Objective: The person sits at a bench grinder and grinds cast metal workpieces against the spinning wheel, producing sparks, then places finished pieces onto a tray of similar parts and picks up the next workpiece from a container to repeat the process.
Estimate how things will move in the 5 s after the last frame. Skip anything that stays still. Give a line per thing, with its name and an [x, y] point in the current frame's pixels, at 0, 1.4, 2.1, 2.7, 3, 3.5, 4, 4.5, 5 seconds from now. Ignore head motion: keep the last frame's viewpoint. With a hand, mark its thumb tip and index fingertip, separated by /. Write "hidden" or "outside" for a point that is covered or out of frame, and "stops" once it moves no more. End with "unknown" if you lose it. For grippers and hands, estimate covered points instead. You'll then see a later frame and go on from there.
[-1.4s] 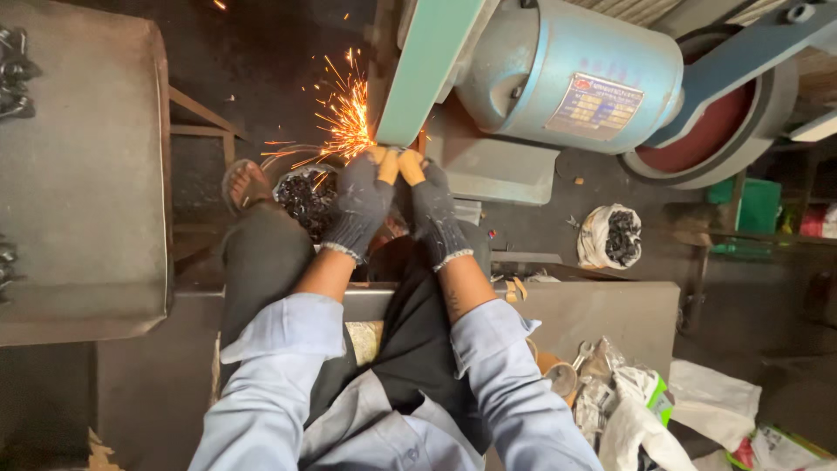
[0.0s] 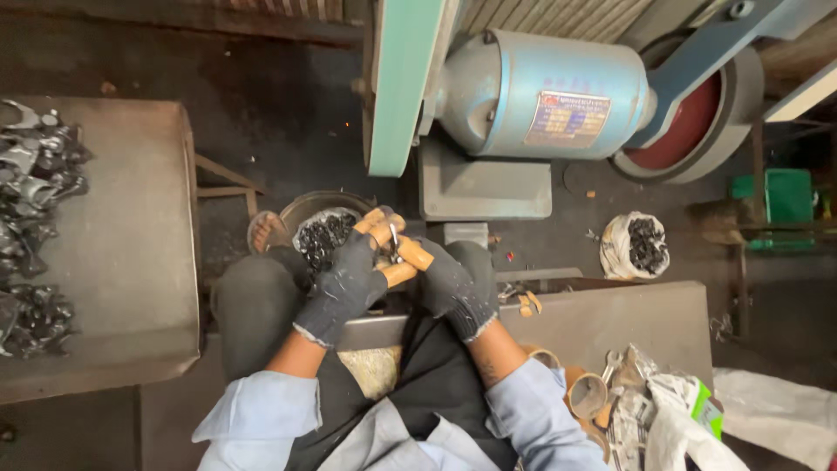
cast metal fork: [394, 241] [420, 191] [357, 269] hidden hidden hidden hidden hidden hidden
cast metal fork: hidden hidden [4, 297] [391, 227] [376, 186] [387, 183] [414, 177] [391, 188] [387, 187]
left hand: [412, 266]/[400, 217] [389, 206]/[406, 212] [33, 295]/[18, 298] [388, 249]/[384, 231] [375, 208]/[361, 199] [385, 203]/[389, 189] [409, 188]/[409, 177] [384, 222]/[387, 203] [385, 211]/[379, 196]
right hand: [397, 251]/[381, 235] [431, 200]/[421, 192] [365, 281]/[368, 253] [400, 224]/[383, 221] [366, 199]/[355, 191] [400, 190]/[405, 182] [423, 183]/[419, 172] [394, 198]/[402, 183] [398, 178]/[379, 178]

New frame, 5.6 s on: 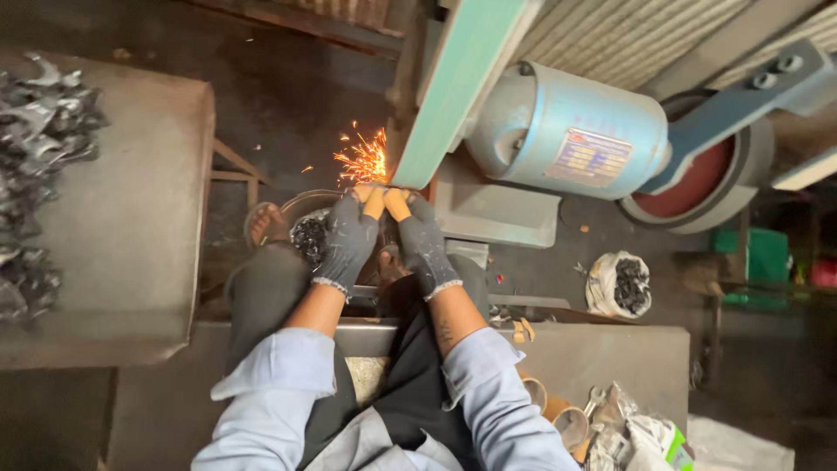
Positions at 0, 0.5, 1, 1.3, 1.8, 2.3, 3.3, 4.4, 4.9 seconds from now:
cast metal fork: [383, 187] [405, 225] [398, 215] [344, 227] [359, 229] [403, 226] [424, 189] hidden hidden
cast metal fork: hidden hidden hidden hidden hidden hidden hidden [355, 261] [383, 192]
left hand: [376, 201]/[379, 189] [405, 238]/[408, 210] [380, 210]/[399, 219] [384, 198]/[395, 205] [357, 206]/[371, 213] [395, 224]/[408, 224] [430, 199]/[446, 202] [362, 274]/[343, 244] [385, 201]/[372, 203]
right hand: [394, 195]/[389, 196] [405, 237]/[401, 223] [379, 226]/[387, 196] [371, 248]/[387, 218] [387, 257]/[377, 235] [417, 223]/[398, 209] [449, 187]/[440, 179] [385, 241]/[371, 234] [390, 187]/[373, 185]

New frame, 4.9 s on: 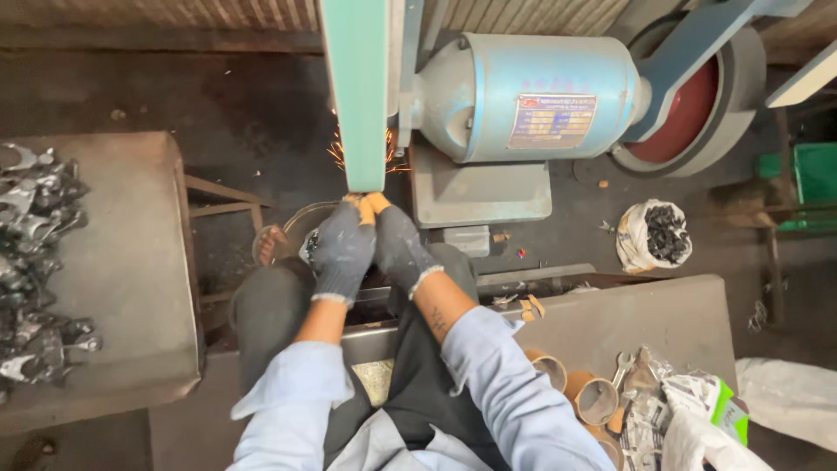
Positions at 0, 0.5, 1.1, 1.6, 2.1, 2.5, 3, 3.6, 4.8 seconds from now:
cast metal fork: [364, 196] [389, 193] [397, 210] [383, 195] [385, 198] [396, 193] [392, 230] [390, 232] [378, 224]
left hand: [364, 206]/[355, 210] [382, 210]/[387, 198] [389, 238]/[391, 220] [389, 227]/[380, 220] [378, 213]/[384, 203] [391, 209]/[384, 208] [398, 259]/[391, 214] [383, 240]/[381, 214] [394, 268]/[379, 212]
right hand: [370, 190]/[353, 192] [395, 200]/[398, 195] [392, 221]/[397, 199] [393, 191]/[382, 195] [392, 202]/[389, 194] [402, 197]/[394, 198] [390, 245]/[394, 221] [378, 247]/[377, 214] [379, 238]/[373, 229]

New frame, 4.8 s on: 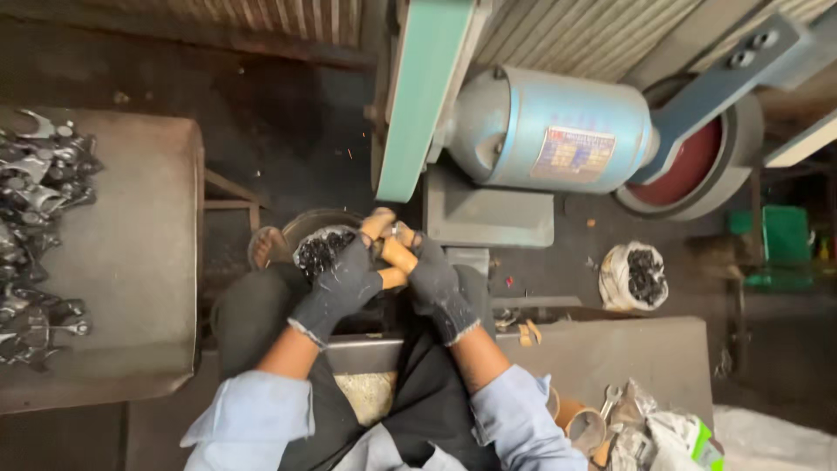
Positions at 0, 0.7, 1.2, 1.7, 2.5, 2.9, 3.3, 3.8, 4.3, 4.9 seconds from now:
cast metal fork: [391, 234] [422, 203] [365, 267] hidden hidden hidden hidden hidden hidden hidden
cast metal fork: hidden hidden hidden [69, 294] [261, 264] [383, 242] [377, 212] [412, 202] [393, 210] [394, 205]
left hand: [404, 280]/[394, 223] [408, 215]/[428, 216] [114, 302]/[111, 284] [114, 304]/[108, 287] [251, 277]/[233, 247] [375, 262]/[361, 254] [375, 223]/[377, 217] [405, 209]/[407, 204] [378, 247]/[387, 229] [380, 228]/[377, 214]
right hand: [390, 248]/[384, 239] [436, 196]/[418, 194] [401, 273]/[402, 259] [340, 352]/[343, 316] [325, 321]/[321, 292] [396, 243]/[378, 244] [388, 209]/[377, 211] [419, 205]/[414, 203] [393, 219]/[395, 208] [409, 202]/[378, 201]

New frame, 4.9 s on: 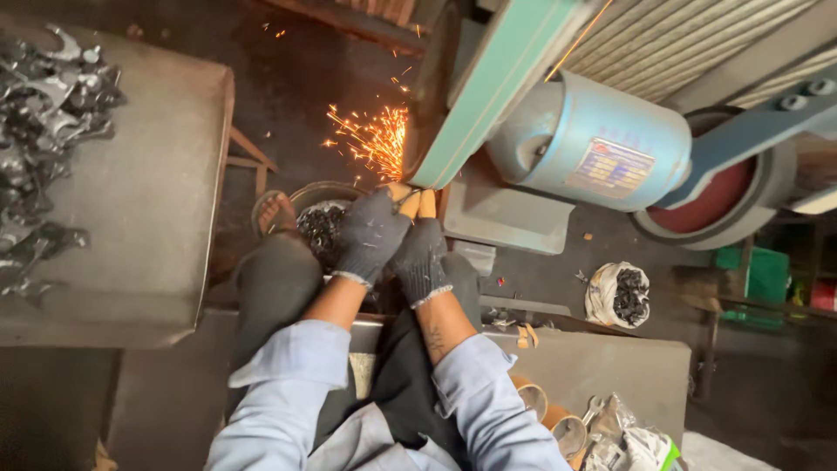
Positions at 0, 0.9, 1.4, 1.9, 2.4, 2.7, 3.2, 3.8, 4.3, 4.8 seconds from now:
cast metal fork: [415, 190] [437, 200] [418, 205] [423, 232] [415, 203] [426, 222] [415, 195] [449, 191] hidden hidden
cast metal fork: hidden hidden hidden hidden hidden hidden hidden hidden [216, 199] [410, 241]
left hand: [397, 211]/[396, 197] [424, 215]/[420, 205] [410, 198]/[426, 202] [417, 259]/[421, 217] [418, 202]/[426, 205] [421, 252]/[431, 223] [398, 216]/[392, 210] [441, 219]/[437, 200] [218, 217]/[209, 209] [393, 252]/[382, 242]
right hand: [430, 190]/[400, 183] [441, 217]/[434, 201] [410, 226]/[407, 200] [408, 247]/[415, 232] [404, 219]/[403, 207] [425, 222]/[412, 215] [413, 194]/[409, 193] [465, 191]/[448, 191] [352, 273]/[353, 247] [425, 227]/[401, 240]

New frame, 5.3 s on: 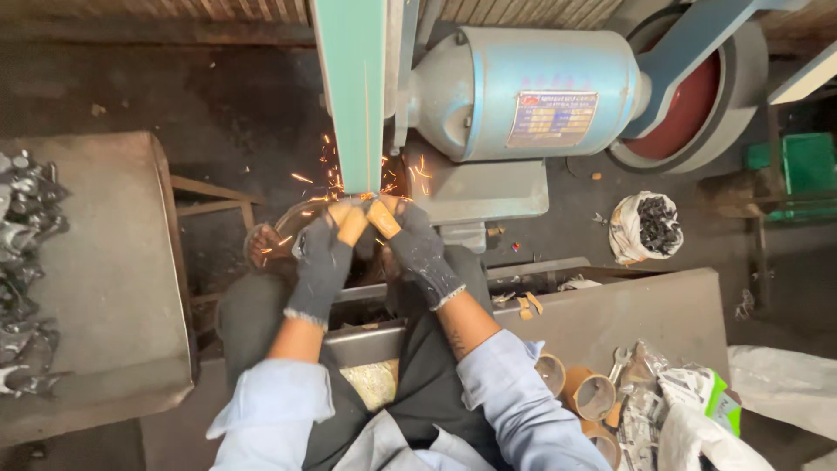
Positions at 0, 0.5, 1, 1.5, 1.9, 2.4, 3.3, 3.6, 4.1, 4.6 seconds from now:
cast metal fork: [365, 200] [397, 187] [374, 198] [376, 192] [379, 196] [402, 194] [387, 228] [389, 251] [373, 198] [379, 215]
left hand: [358, 220]/[364, 212] [389, 206]/[386, 191] [364, 228]/[368, 206] [368, 221]/[360, 209] [373, 217]/[371, 201] [386, 214]/[383, 203] [386, 253]/[391, 231] [406, 273]/[385, 224] [375, 207]/[388, 209] [389, 250]/[380, 219]
right hand: [377, 208]/[376, 197] [409, 191]/[418, 180] [378, 205]/[365, 201] [379, 186]/[348, 196] [382, 201]/[377, 195] [418, 201]/[406, 198] [376, 251]/[376, 207] [404, 292]/[400, 254] [358, 210]/[364, 223] [376, 229]/[371, 213]

